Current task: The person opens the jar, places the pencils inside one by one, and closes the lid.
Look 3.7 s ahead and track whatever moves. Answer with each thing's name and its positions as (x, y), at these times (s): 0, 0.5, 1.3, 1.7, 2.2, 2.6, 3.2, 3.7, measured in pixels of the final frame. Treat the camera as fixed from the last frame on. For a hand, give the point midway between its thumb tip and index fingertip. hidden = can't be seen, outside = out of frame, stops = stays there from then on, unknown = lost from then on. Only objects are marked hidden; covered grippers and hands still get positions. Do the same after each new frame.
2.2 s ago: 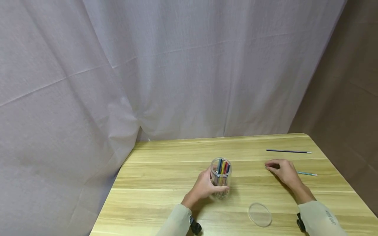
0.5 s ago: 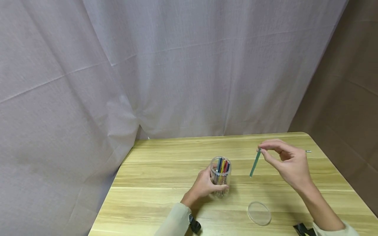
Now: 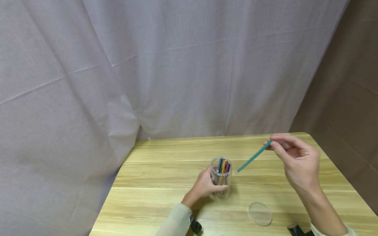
teal pencil: (254, 157) (239, 153) (223, 168) stops
right hand: (276, 142) (260, 141) (234, 165) (235, 168) (237, 168) (235, 171) (253, 159) (273, 144)

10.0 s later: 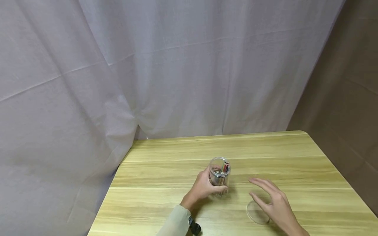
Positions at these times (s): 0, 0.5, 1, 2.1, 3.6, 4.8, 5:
clear round plastic lid: (258, 212) (259, 212) (259, 202) (221, 166) stops
right hand: (254, 186) (257, 210) (261, 200) (226, 166) stops

